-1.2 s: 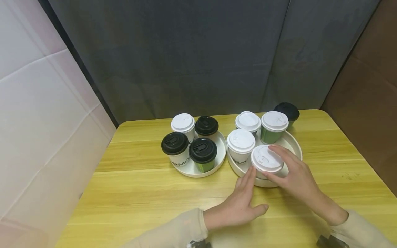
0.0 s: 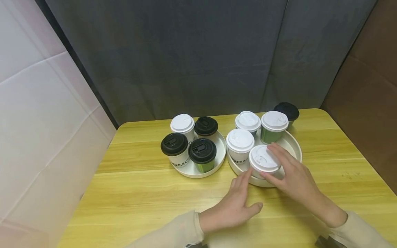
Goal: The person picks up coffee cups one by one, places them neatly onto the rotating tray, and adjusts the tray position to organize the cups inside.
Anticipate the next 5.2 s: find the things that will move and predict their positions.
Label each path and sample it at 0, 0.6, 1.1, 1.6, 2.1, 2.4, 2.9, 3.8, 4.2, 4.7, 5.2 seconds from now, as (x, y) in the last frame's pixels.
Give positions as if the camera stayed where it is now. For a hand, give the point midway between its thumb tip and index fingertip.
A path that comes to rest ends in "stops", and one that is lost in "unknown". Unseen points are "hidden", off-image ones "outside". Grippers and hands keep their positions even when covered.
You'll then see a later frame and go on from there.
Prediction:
white cup with white lid: (264, 163) (265, 162) (264, 162) (262, 162) (254, 159) (250, 157) (246, 154) (242, 148) stops
white lettered cup with white lid: (240, 146) (240, 146) (240, 145) (239, 144) (239, 138) (240, 134) (242, 129) (246, 124) stops
dark blue cup with white lid: (248, 124) (248, 124) (249, 124) (251, 124) (256, 123) (259, 124) (264, 124) (271, 125) stops
green cup with white lid: (274, 127) (274, 127) (274, 127) (276, 128) (281, 131) (284, 134) (288, 137) (290, 142) stops
left hand: (247, 183) (272, 203) (277, 201) (272, 201) (259, 201) (251, 203) (241, 201) (232, 188) (230, 186) (234, 184) (251, 165)
right hand: (256, 160) (275, 161) (280, 170) (279, 170) (276, 173) (272, 175) (267, 176) (260, 181) (259, 182) (266, 172) (277, 144)

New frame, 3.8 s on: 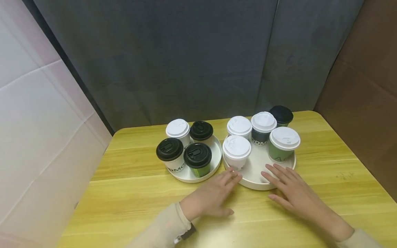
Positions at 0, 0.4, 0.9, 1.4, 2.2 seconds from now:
left hand: (228, 191) (226, 190) (229, 188) (245, 168) (265, 123)
right hand: (256, 184) (255, 184) (261, 175) (270, 147) (275, 111)

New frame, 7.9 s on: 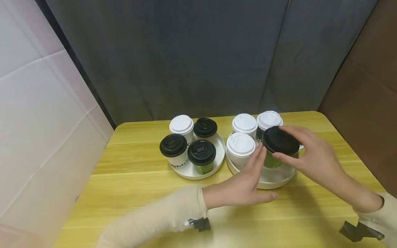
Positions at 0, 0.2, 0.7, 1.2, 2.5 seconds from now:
green cup with black lid: (279, 147) (278, 150) (276, 159) (275, 163) (270, 165)
left hand: (261, 168) (260, 171) (258, 179) (257, 184) (253, 183)
right hand: (267, 142) (266, 146) (265, 154) (263, 159) (258, 162)

